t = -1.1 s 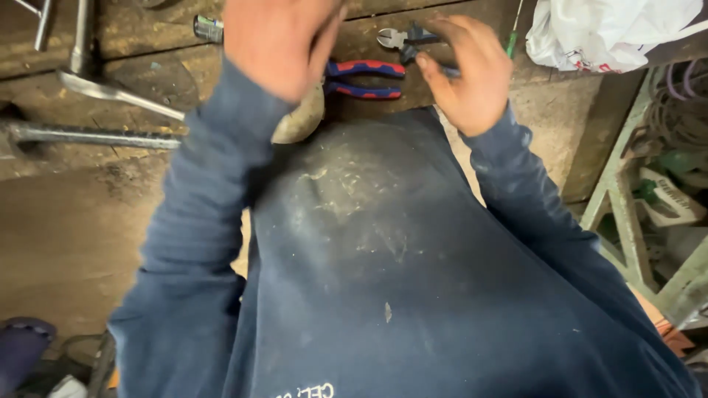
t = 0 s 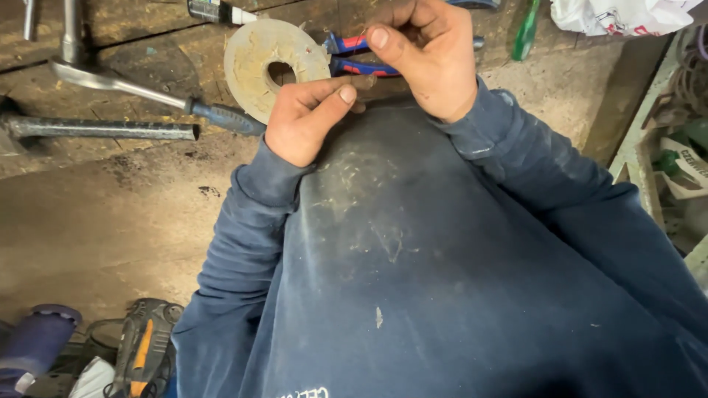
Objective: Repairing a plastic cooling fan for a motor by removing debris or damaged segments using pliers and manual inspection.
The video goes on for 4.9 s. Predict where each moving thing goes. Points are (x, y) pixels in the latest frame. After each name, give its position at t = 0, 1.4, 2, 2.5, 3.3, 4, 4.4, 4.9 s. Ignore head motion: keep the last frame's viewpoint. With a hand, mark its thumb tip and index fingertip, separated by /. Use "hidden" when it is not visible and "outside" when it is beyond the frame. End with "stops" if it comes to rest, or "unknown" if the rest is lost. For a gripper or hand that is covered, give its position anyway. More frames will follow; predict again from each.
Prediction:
thin piece of metal wire: (361, 66) (353, 74) (360, 95) (349, 121) (344, 97) (362, 113) (358, 118) (371, 113)
left hand: (349, 92)/(366, 82) (355, 97)/(373, 99) (354, 106)/(367, 121) (350, 131)/(359, 145) (349, 110)/(346, 99) (358, 121)/(346, 140) (350, 119)/(347, 145) (355, 124)/(343, 148)
right hand: (376, 32)/(377, 35) (350, 53)/(359, 44) (385, 64)/(349, 50) (358, 133)/(348, 125) (348, 99)/(360, 97) (368, 119)/(374, 105) (365, 133)/(367, 113) (386, 120)/(389, 102)

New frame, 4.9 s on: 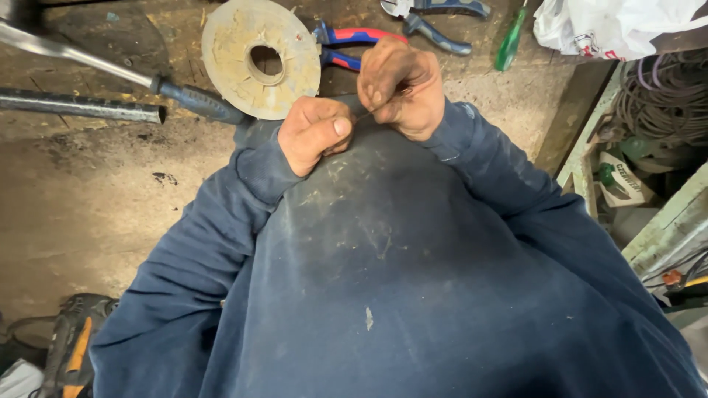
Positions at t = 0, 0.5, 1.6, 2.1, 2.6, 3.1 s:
thin piece of metal wire: (363, 113) (365, 70) (378, 108) (385, 100) (388, 92) (383, 70)
left hand: (345, 122)/(329, 146) (353, 103)/(346, 99) (367, 115)/(370, 128) (372, 111)/(378, 110) (370, 109)/(378, 104) (358, 93)/(362, 80)
right hand: (380, 122)/(383, 103) (388, 82)/(395, 70) (388, 108)/(395, 94) (402, 89)/(406, 83) (410, 78)/(411, 77) (416, 50)/(422, 58)

